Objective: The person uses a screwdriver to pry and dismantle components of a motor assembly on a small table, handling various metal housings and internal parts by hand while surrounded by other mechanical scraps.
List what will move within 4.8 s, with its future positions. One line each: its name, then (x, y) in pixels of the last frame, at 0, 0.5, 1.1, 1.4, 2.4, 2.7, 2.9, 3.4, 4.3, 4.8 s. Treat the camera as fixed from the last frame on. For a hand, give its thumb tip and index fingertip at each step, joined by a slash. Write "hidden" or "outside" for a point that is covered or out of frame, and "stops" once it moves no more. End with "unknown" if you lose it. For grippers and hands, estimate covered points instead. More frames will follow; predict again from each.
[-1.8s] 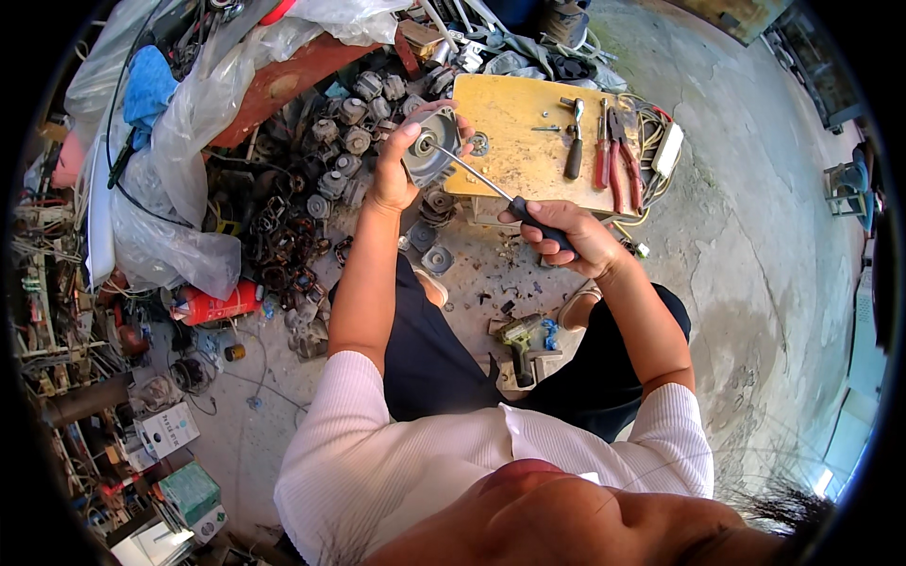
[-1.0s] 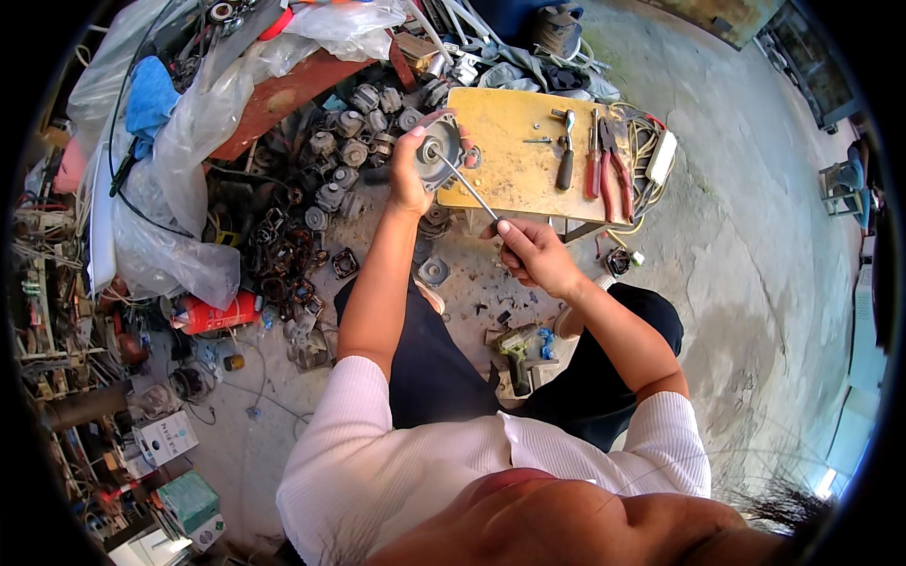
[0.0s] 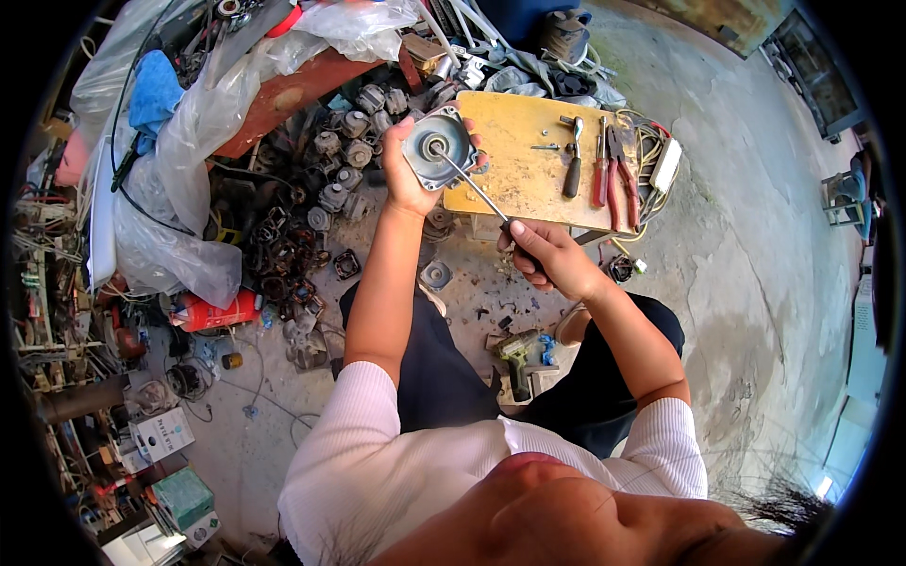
gray metal motor end housing: (437, 149) (445, 151) (453, 143) (463, 137) (425, 145) (426, 142) (417, 140) (428, 142) stops
black-handled screwdriver: (501, 216) (506, 216) (498, 204) (508, 201) (489, 200) (505, 193) (515, 189) (505, 197) (500, 209) (502, 210)
small metal retaining ring: (436, 146) (443, 148) (445, 141) (440, 142) (419, 145) (423, 142) (415, 140) (427, 140) stops
left hand: (400, 117)/(458, 105) (418, 123)/(471, 111) (432, 114)/(465, 106) (447, 112)/(467, 101) (394, 111)/(440, 111) (388, 105)/(440, 105) (377, 105)/(432, 104) (388, 103)/(449, 99) (390, 120)/(441, 94) (392, 119)/(450, 94)
right hand: (515, 221)/(503, 249) (520, 225)/(507, 253) (502, 222)/(512, 237) (508, 218)/(521, 226) (498, 222)/(505, 223) (522, 209)/(518, 210) (531, 206)/(531, 201) (520, 212)/(516, 220) (527, 220)/(494, 231) (527, 220)/(493, 229)

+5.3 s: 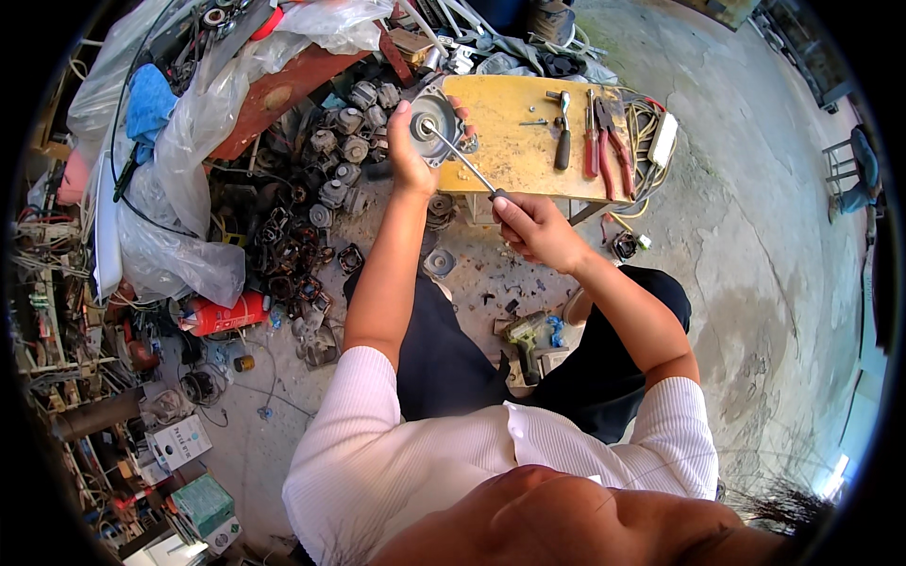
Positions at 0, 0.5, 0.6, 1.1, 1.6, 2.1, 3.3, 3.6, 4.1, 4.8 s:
gray metal motor end housing: (432, 127) (431, 130) (423, 130) (414, 136) (423, 141) (431, 138) (416, 127) (416, 128) (424, 128) (434, 124)
left hand: (399, 103)/(443, 92) (408, 101)/(437, 98) (399, 99)/(438, 97) (375, 101)/(438, 99) (397, 103)/(447, 107) (408, 107)/(448, 105) (375, 106)/(428, 83) (375, 107)/(428, 82) (386, 111)/(433, 82) (398, 104)/(441, 84)
right hand: (497, 202)/(499, 225) (491, 201)/(506, 207) (492, 204)/(505, 208) (514, 198)/(515, 192) (519, 199)/(519, 183) (501, 206)/(514, 207) (510, 200)/(486, 212) (509, 201)/(485, 216) (520, 196)/(496, 213) (502, 199)/(487, 221)

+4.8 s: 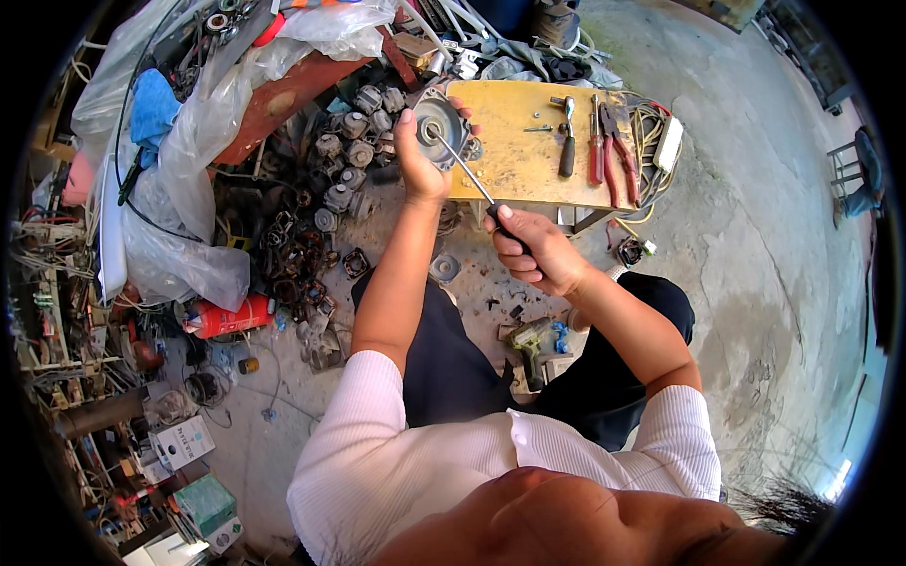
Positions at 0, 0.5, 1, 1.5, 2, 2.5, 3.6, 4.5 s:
left hand: (401, 110)/(444, 90) (415, 107)/(442, 88) (404, 105)/(435, 94) (370, 109)/(432, 87) (374, 113)/(439, 86) (417, 119)/(446, 87) (407, 115)/(431, 98) (376, 117)/(436, 93)
right hand: (505, 206)/(490, 228) (491, 211)/(495, 233) (493, 206)/(504, 225) (519, 199)/(515, 231) (522, 197)/(521, 231) (526, 197)/(524, 228) (497, 211)/(515, 218) (506, 206)/(510, 243)

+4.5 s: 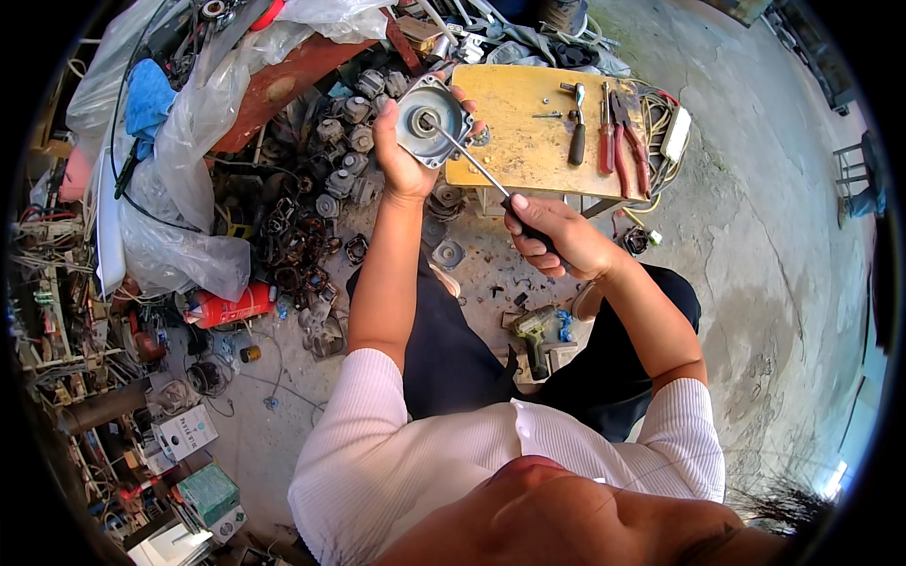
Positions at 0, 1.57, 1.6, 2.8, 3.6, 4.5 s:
gray metal motor end housing: (430, 122) (456, 118) (455, 117) (440, 105) (441, 112) (464, 116)
black-handled screwdriver: (503, 194) (500, 181) (501, 182) (540, 154) (510, 179) (497, 193)
small metal retaining ring: (426, 122) hidden hidden (437, 106) (435, 110) hidden
left hand: (380, 102)/(442, 77) (439, 96)/(461, 86) (441, 96)/(459, 85) (400, 71)/(453, 71) (399, 78)/(449, 67) (433, 86)/(463, 81)
right hand: (515, 195)/(519, 233) (500, 196)/(513, 215) (500, 196)/(514, 215) (552, 169)/(560, 192) (539, 187)/(520, 213) (503, 200)/(500, 229)

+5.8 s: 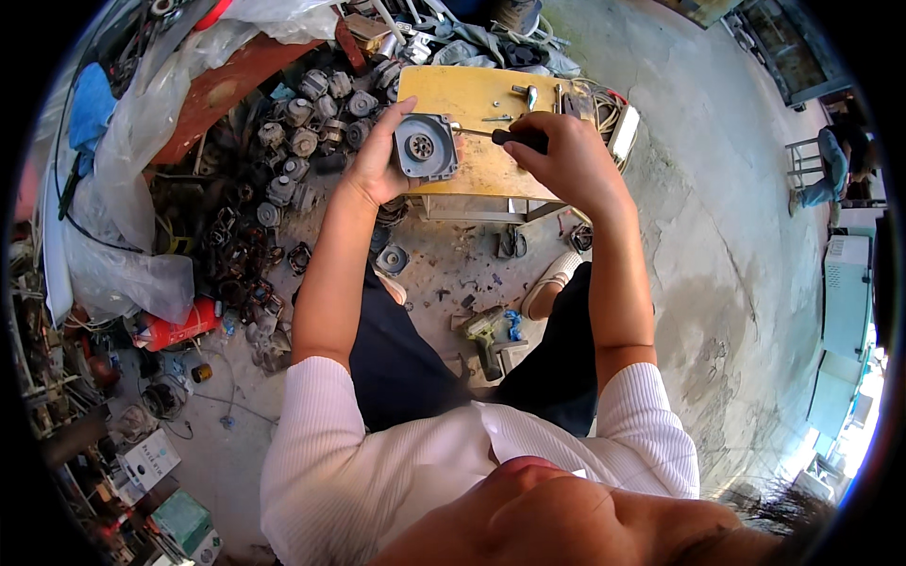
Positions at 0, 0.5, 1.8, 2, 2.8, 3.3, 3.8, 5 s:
gray metal motor end housing: (425, 147) (433, 139) (423, 135) (423, 134) (427, 130) (427, 126) (421, 123) (439, 165)
black-handled screwdriver: (495, 136) (539, 143) (519, 145) (524, 146) (522, 142) (521, 145) (520, 139) (523, 174)
left hand: (407, 98)/(450, 119) (412, 88)/(459, 108) (401, 89)/(444, 100) (408, 90)/(444, 99) (410, 86)/(443, 92) (408, 85)/(442, 89) (395, 80)/(434, 85) (447, 113)/(470, 136)
right hand: (516, 148)/(521, 135) (580, 151)/(574, 140) (564, 140)/(553, 150) (568, 139)/(555, 147) (568, 137)/(556, 144) (564, 140)/(550, 151) (560, 140)/(548, 147) (555, 178)/(547, 170)

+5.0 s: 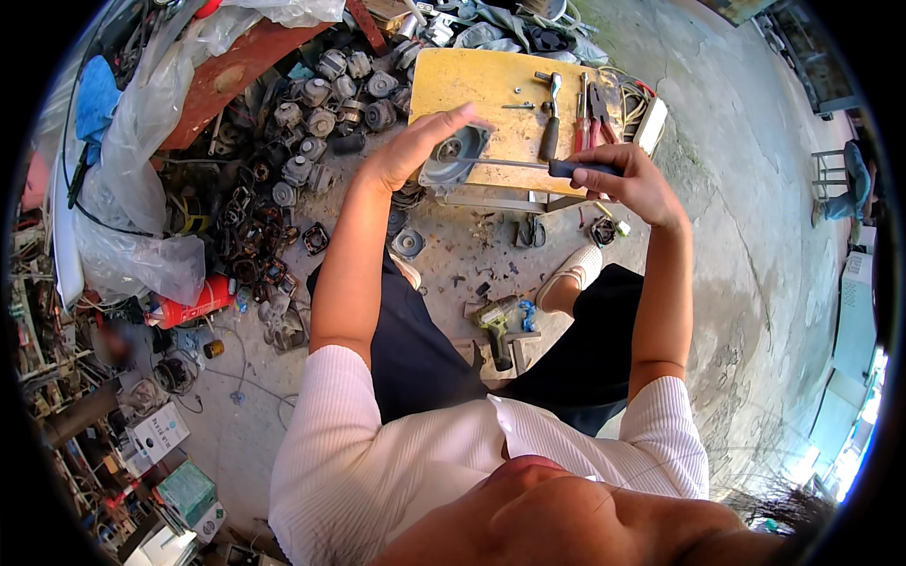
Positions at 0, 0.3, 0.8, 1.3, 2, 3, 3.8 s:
gray metal motor end housing: (453, 154) (439, 119) (432, 113) (435, 121) (419, 107) stops
black-handled screwdriver: (542, 167) (532, 145) (534, 137) (531, 142) (512, 144) (498, 150) (503, 157)
left hand: (462, 101)/(488, 124) (409, 65)/(461, 83) (396, 62)/(448, 75) (410, 68)/(455, 82) (370, 66)/(435, 68) (373, 72)/(423, 64) (387, 67)/(440, 72)
right hand: (575, 173)/(567, 164) (568, 153)/(557, 154) (572, 144)/(562, 150) (567, 151)/(558, 155) (550, 149)/(542, 162) (534, 157)/(511, 173) (515, 173)/(514, 171)

